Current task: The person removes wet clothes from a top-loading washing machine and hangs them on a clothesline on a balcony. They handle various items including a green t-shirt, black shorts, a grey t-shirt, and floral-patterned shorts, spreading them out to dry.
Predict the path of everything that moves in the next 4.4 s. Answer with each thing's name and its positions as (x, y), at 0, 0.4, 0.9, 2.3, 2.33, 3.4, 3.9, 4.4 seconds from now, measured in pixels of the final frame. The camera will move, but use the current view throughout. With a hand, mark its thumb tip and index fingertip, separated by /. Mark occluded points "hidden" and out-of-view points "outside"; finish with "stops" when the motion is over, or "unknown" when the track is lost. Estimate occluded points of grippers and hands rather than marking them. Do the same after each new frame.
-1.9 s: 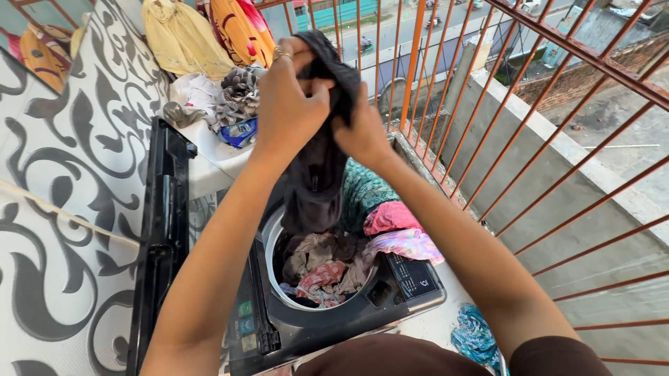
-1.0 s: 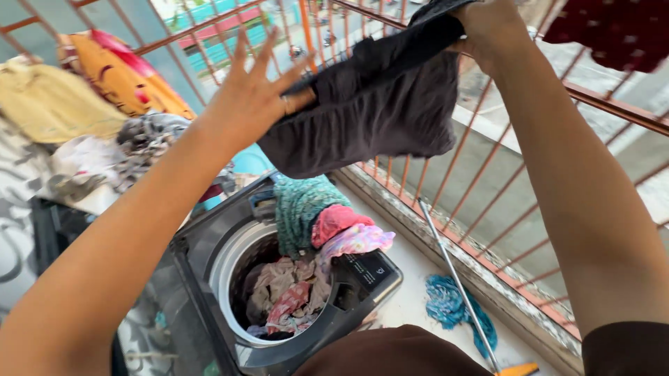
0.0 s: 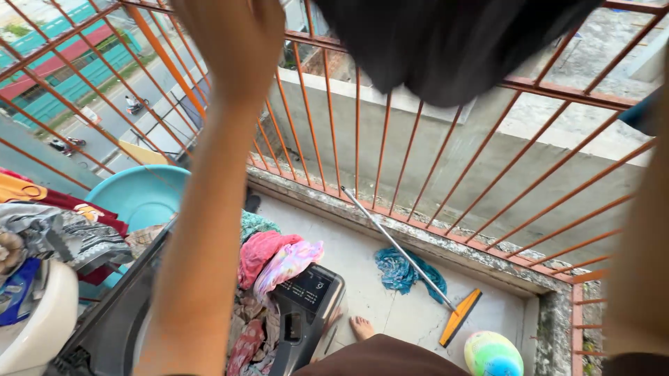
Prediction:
dark grey-black shorts: (444, 42) (395, 234) (391, 170) (366, 251) (369, 250) (622, 154) hidden hidden
left hand: (287, 66)/(296, 53) (326, 156)/(330, 160) (315, 149)/(306, 134) (304, 293)/(345, 232) (312, 288)/(341, 231) outside unknown
right hand: (501, 112)/(498, 93) (472, 180)/(464, 183) (483, 124)/(474, 121) (430, 89)/(455, 66) (432, 87)/(456, 64) outside unknown

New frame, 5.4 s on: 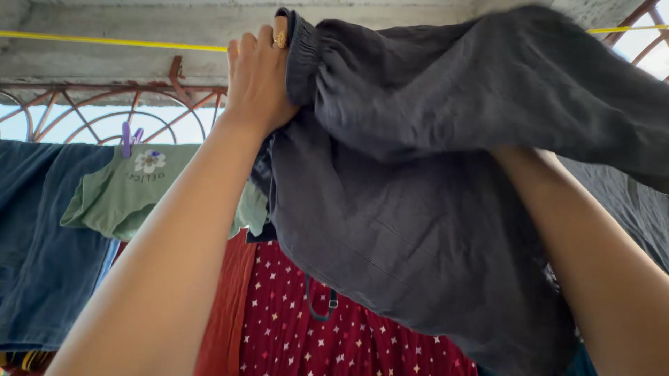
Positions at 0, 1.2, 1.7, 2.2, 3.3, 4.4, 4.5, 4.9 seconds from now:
dark grey-black shorts: (429, 167) (428, 226) (411, 171) (440, 188) (405, 215) (379, 222) (376, 218) (384, 224)
left hand: (299, 77)/(289, 30) (308, 91)/(274, 109) (313, 51)/(257, 106) (286, 98)/(278, 112) (299, 136)/(273, 147) (248, 164)/(267, 169) (245, 169)/(265, 175) (247, 169)/(241, 182)
right hand: (457, 59)/(482, 46) (492, 43)/(495, 29) (431, 45)/(429, 40) (424, 60)/(431, 70) (453, 93)/(482, 106) unknown

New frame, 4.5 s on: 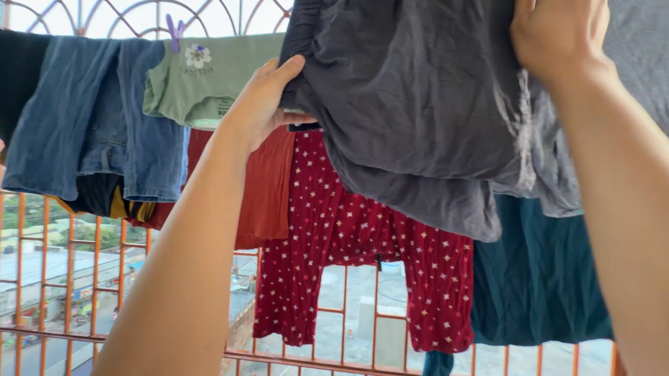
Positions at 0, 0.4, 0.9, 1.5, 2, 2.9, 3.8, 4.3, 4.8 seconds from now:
dark grey-black shorts: (408, 104) (415, 109) (412, 82) (381, 81) (389, 71) (590, 62) outside outside hidden
left hand: (298, 57)/(312, 63) (296, 59)/(289, 71) (291, 55)/(280, 63) (279, 54)/(265, 82) (289, 34)/(276, 4) (473, 34)/(480, 4) outside outside (563, 176)/(553, 172)
right hand: outside (572, 9)/(578, 25) (554, 58)/(574, 58) (477, 26)/(498, 9) (489, 41)/outside outside outside outside (591, 222)/(598, 198)

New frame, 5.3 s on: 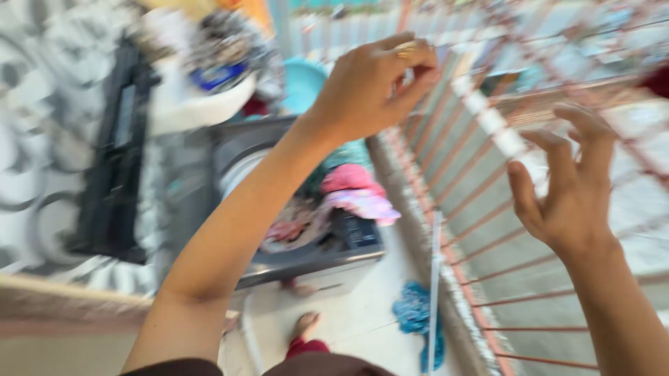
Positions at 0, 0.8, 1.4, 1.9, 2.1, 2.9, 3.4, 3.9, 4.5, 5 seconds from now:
pink floral baby pants: hidden hidden hidden hidden hidden hidden (311, 228) (311, 228) (318, 241) (308, 248)
coral and white patterned garment: (287, 229) (285, 233) (260, 248) (250, 218) stops
pale pinkish-beige garment: hidden (281, 216) (281, 216) (281, 216) (281, 216) (281, 216) (275, 205) (271, 198) (270, 192) (270, 192)
left hand: (433, 78)/(428, 74) (272, 244)/(269, 234) (257, 249)/(257, 252) (273, 265)/(286, 260) (276, 266)/(280, 261) (319, 250)/(325, 237) (272, 196)/(260, 200) (268, 211)/(268, 200) (311, 250)/(316, 241) (311, 260)/(302, 256)
right hand: (509, 163)/(526, 135) (306, 230)/(302, 226) (317, 242)/(313, 241) (317, 243)/(313, 242) (317, 241)/(311, 240) (320, 251)/(321, 252) (318, 240)/(317, 241) (326, 234)/(326, 231) (318, 248)/(316, 252) (318, 254)/(317, 254)

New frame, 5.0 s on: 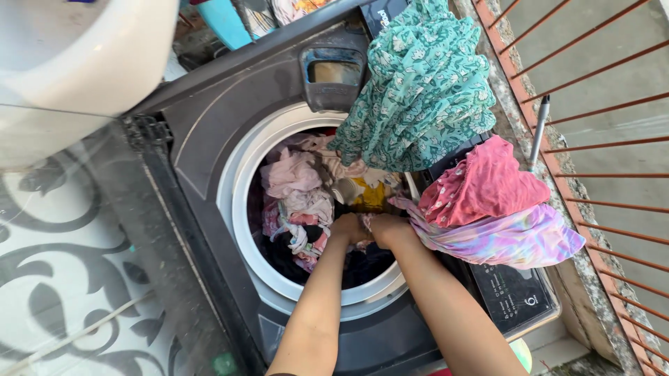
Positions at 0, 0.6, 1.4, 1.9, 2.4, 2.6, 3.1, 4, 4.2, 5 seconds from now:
pink floral baby pants: (365, 225) (310, 191) (318, 198) (446, 182) hidden hidden hidden hidden hidden hidden
left hand: (372, 240)/(356, 228) (303, 185)/(294, 173) (275, 200)/(265, 178) (379, 162)/(401, 111) unknown
right hand: (383, 236)/(379, 232) (338, 226)/(339, 185) (361, 191)/(355, 189) outside/(504, 294) unknown

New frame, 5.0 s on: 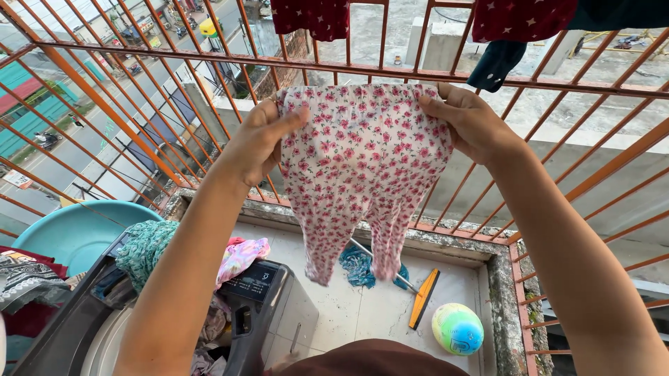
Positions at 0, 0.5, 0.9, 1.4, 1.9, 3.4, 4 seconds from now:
pink floral baby pants: (361, 162) (355, 180) (362, 179) (378, 75) (368, 232) (401, 144) outside
left hand: (302, 111)/(289, 119) (301, 142)/(300, 137) (305, 159)/(304, 150) (307, 41)/(315, 32) (338, 183)/(327, 180) (356, 77)/(335, 84) outside
right hand: (423, 96)/(412, 99) (416, 152)/(430, 145) (423, 155)/(417, 150) (486, 58)/(483, 49) (424, 194)/(421, 193) (477, 85)/(484, 68) outside

